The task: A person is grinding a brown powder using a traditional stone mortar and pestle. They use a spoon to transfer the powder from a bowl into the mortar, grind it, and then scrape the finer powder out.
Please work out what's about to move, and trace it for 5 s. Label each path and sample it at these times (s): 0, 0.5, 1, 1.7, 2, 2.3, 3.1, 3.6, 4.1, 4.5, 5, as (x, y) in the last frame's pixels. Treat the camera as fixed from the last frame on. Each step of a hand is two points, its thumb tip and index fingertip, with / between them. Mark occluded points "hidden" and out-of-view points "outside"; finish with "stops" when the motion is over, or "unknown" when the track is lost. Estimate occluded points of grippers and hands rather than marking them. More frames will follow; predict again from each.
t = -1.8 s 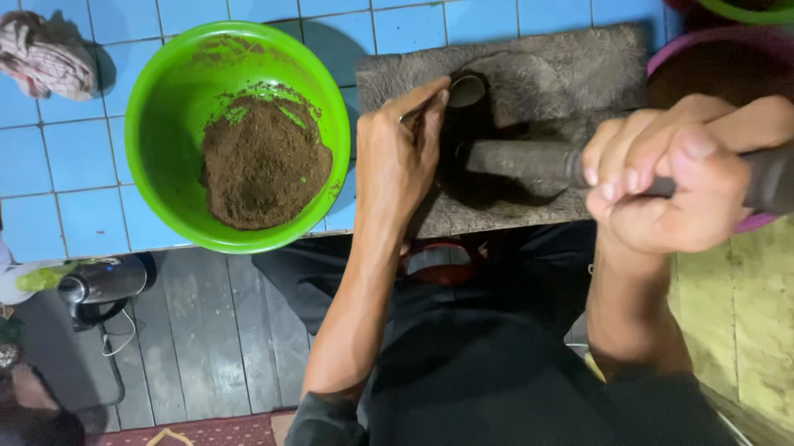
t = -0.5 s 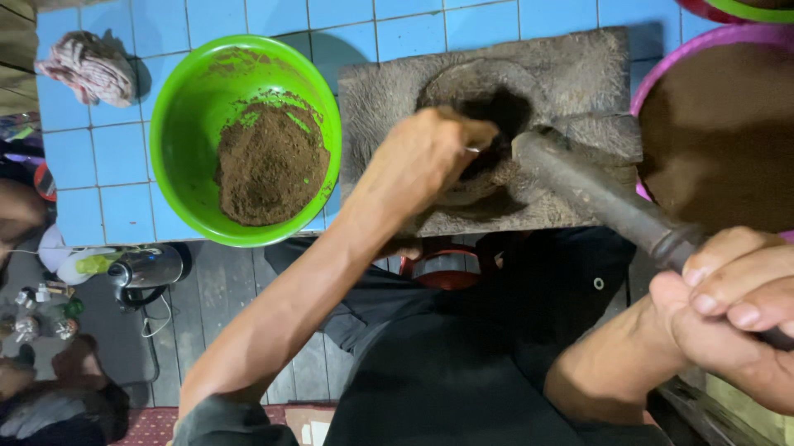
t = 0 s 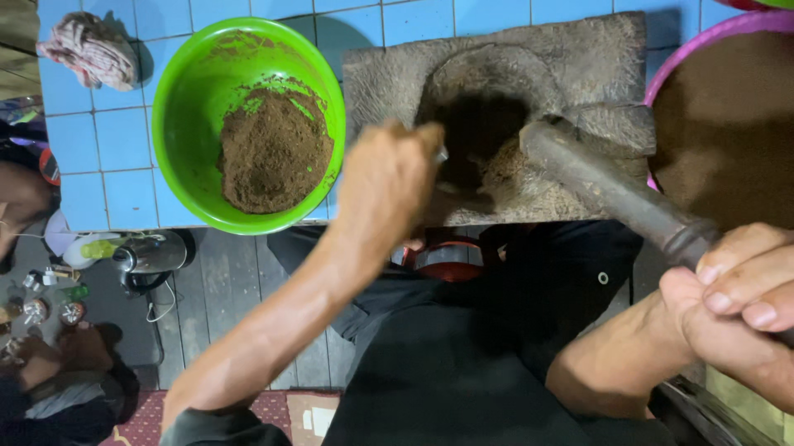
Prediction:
long dark pestle: (658, 223) (658, 226) (662, 226) (545, 141) (518, 130) (455, 120) (479, 118) (496, 119) (458, 106) (470, 141) (440, 117)
metal spoon: (440, 154) (496, 141) (484, 168) (421, 106) (414, 97) (410, 97) (409, 96) (406, 97) (406, 97) (408, 102) (408, 91)
left hand: (422, 150)/(421, 160) (472, 132)/(501, 124) (479, 172)/(485, 172) (415, 106)/(426, 90) (409, 105)/(421, 85) (406, 104)/(415, 86) stops
right hand: (776, 332)/(756, 309) outside/(761, 323) outside/(771, 327) (581, 107)/(561, 150) (605, 55)/(608, 98) (476, 41)/(495, 86) (584, 87)/(593, 80) (518, 117)/(528, 107) outside/(519, 38) (545, 81)/(545, 106) (506, 69)/(495, 100)

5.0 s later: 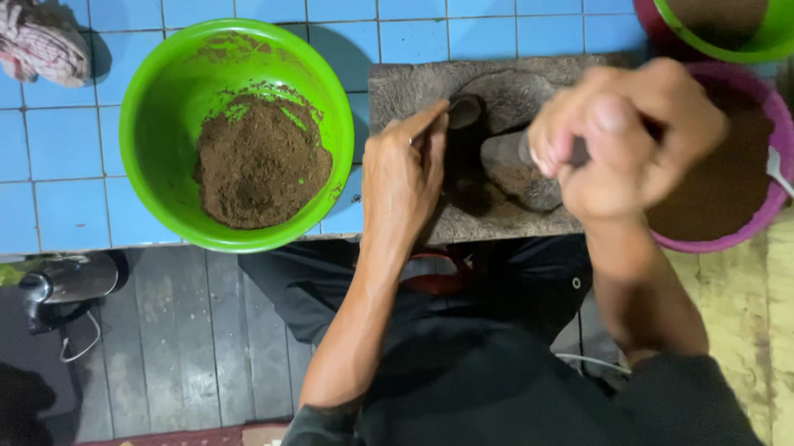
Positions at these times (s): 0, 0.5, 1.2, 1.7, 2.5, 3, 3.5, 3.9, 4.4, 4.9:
long dark pestle: (531, 151) (576, 173) (658, 246) (657, 245) (656, 247) (656, 241) (653, 213) (579, 157) (563, 138) (564, 167)
metal spoon: (444, 119) (442, 123) (502, 156) (476, 182) (512, 141) (506, 173) (460, 142) (450, 126) stops
left hand: (440, 129)/(446, 111) (440, 127)/(447, 110) (514, 158)/(521, 147) (486, 182)/(492, 182) (500, 138)/(516, 137) (489, 177)/(503, 171) (459, 145)/(461, 143) (449, 128)/(456, 109) stops
right hand: (610, 115)/(590, 140) (662, 169)/(665, 170) (691, 267)/(779, 317) (697, 333)/(743, 319) (723, 289)/(773, 323) (727, 273)/(781, 314) (701, 280)/(746, 257) (721, 101)/(683, 122) (656, 73)/(642, 116) (657, 119)/(646, 141)

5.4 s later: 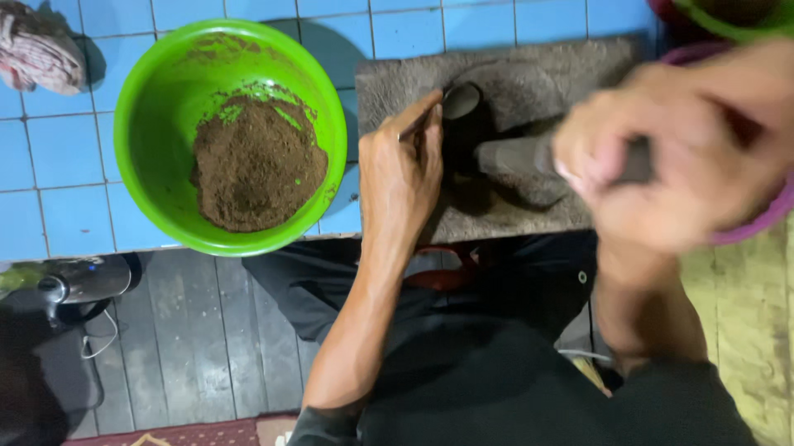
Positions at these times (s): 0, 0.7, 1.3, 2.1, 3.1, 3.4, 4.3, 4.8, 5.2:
long dark pestle: (550, 156) (540, 148) (564, 151) (546, 133) (599, 163) (588, 165) (665, 246) stops
metal spoon: (439, 110) (440, 108) (441, 105) (440, 109) (442, 110) (447, 105) (504, 126) (471, 171) (510, 162)
left hand: (437, 114)/(443, 95) (436, 113)/(444, 96) (436, 111)/(444, 93) (434, 112)/(443, 93) (439, 110)/(447, 95) (444, 112)/(451, 92) (495, 116)/(504, 132) (449, 178)/(454, 189) (506, 183)/(504, 173)
right hand: (604, 160)/(599, 172) (621, 85)/(580, 126) (593, 172)/(628, 162) (663, 76)/(644, 101) (717, 122)/(668, 165) (673, 137)/(636, 182) outside outside/(790, 342) outside

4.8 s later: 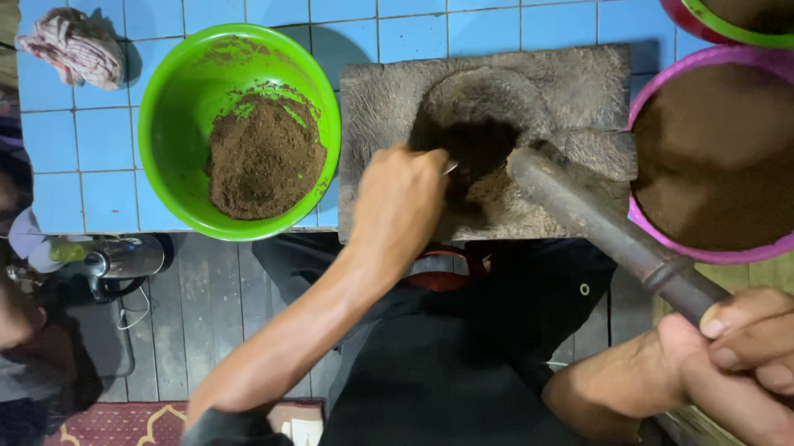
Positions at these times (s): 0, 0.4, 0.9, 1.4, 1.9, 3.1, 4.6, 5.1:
long dark pestle: (643, 255) (640, 253) (634, 247) (564, 155) (534, 124) (519, 137) (524, 153) (507, 184)
metal spoon: (449, 167) (491, 160) (473, 160) (434, 118) (433, 103) (435, 103) (429, 91) (427, 98)
left hand: (427, 173)/(432, 185) (486, 182)/(484, 171) (447, 157)/(465, 163) (440, 112)/(450, 96) (429, 105)/(441, 92) (432, 99)/(443, 90) (425, 94)/(437, 86) (423, 94)/(434, 91)
right hand: (781, 376)/(765, 366) (769, 324)/(770, 357) (700, 280)/(750, 351) (621, 118)/(615, 156) (565, 46)/(554, 94) (527, 54)/(538, 123) (564, 116)/(582, 130) (513, 175)/(531, 185)

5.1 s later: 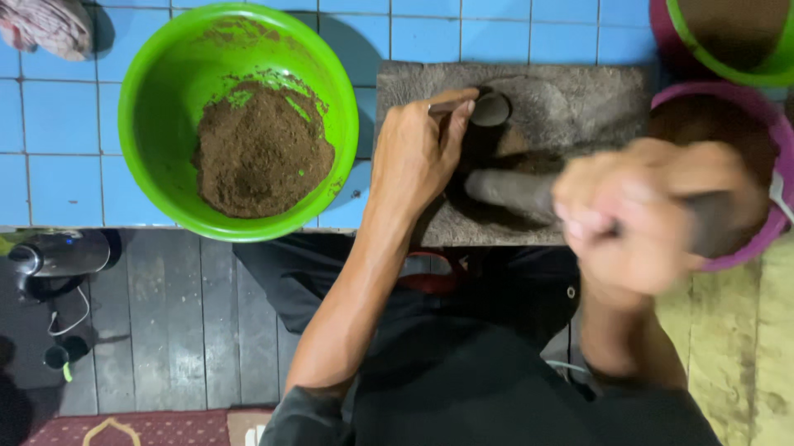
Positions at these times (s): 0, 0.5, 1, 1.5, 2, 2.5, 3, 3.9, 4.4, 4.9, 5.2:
long dark pestle: (556, 198) (578, 184) (588, 167) (608, 179) (623, 137) (623, 149) (623, 149) (651, 192) (585, 179) (582, 175) (602, 179)
metal spoon: (466, 105) (468, 107) (472, 113) (475, 112) (478, 113) (480, 113) (473, 119) (481, 131) (492, 108) (468, 114) (472, 115)
left hand: (466, 102)/(472, 99) (468, 104)/(475, 96) (471, 106)/(478, 98) (475, 113)/(485, 103) (479, 114)/(487, 106) (481, 112)/(487, 104) (478, 120)/(488, 101) (468, 143)/(462, 161) (473, 128)/(483, 136) (481, 115)/(493, 105) (486, 117)/(494, 113)
right hand: (590, 194)/(614, 206) (658, 157)/(641, 191) (680, 126)/(681, 150) (714, 139)/(711, 142) (742, 70)/(766, 95) outside (715, 174)/(667, 211) (743, 204)/(758, 232) (688, 157)/(675, 194) (655, 142)/(661, 181) (687, 146)/(667, 201)

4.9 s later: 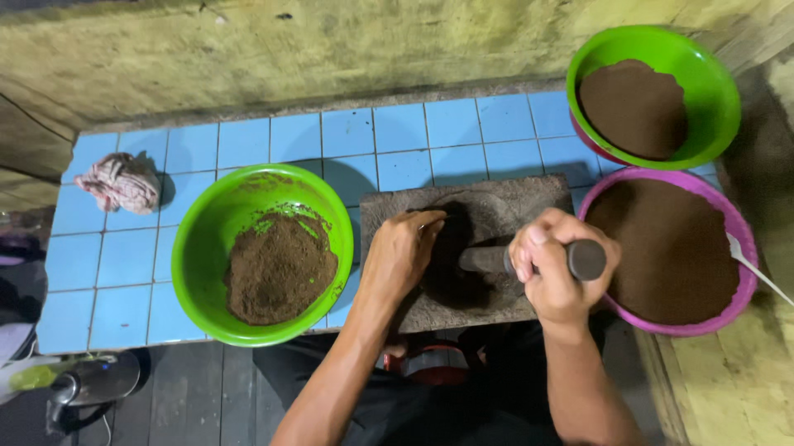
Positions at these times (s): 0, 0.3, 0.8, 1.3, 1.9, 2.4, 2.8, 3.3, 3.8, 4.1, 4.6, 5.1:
long dark pestle: (515, 260) (524, 263) (524, 260) (595, 309) (616, 320) (613, 321) (612, 312) (609, 317) (574, 285) (505, 266) (530, 265) (520, 261)
metal spoon: (428, 224) (430, 225) (433, 226) (456, 237) (467, 268) (445, 218) (469, 249) (473, 231) (434, 226) (429, 224) stops
left hand: (437, 224)/(446, 216) (440, 225)/(447, 222) (440, 225)/(445, 223) (451, 234)/(457, 228) (477, 267)/(479, 263) (437, 222)/(444, 232) (468, 254)/(457, 271) (452, 230)/(456, 245) (437, 225)/(441, 218) (430, 222)/(436, 218) stops
right hand: (535, 235)/(548, 260) (540, 238)/(545, 275) (537, 226)/(550, 250) (618, 333)/(652, 372) (717, 428)/(707, 386) outside/(709, 390) outside/(696, 377) (680, 373)/(692, 386) (588, 313)/(611, 324) (532, 251)/(530, 267) (530, 270)/(552, 256) (550, 244)/(555, 257)

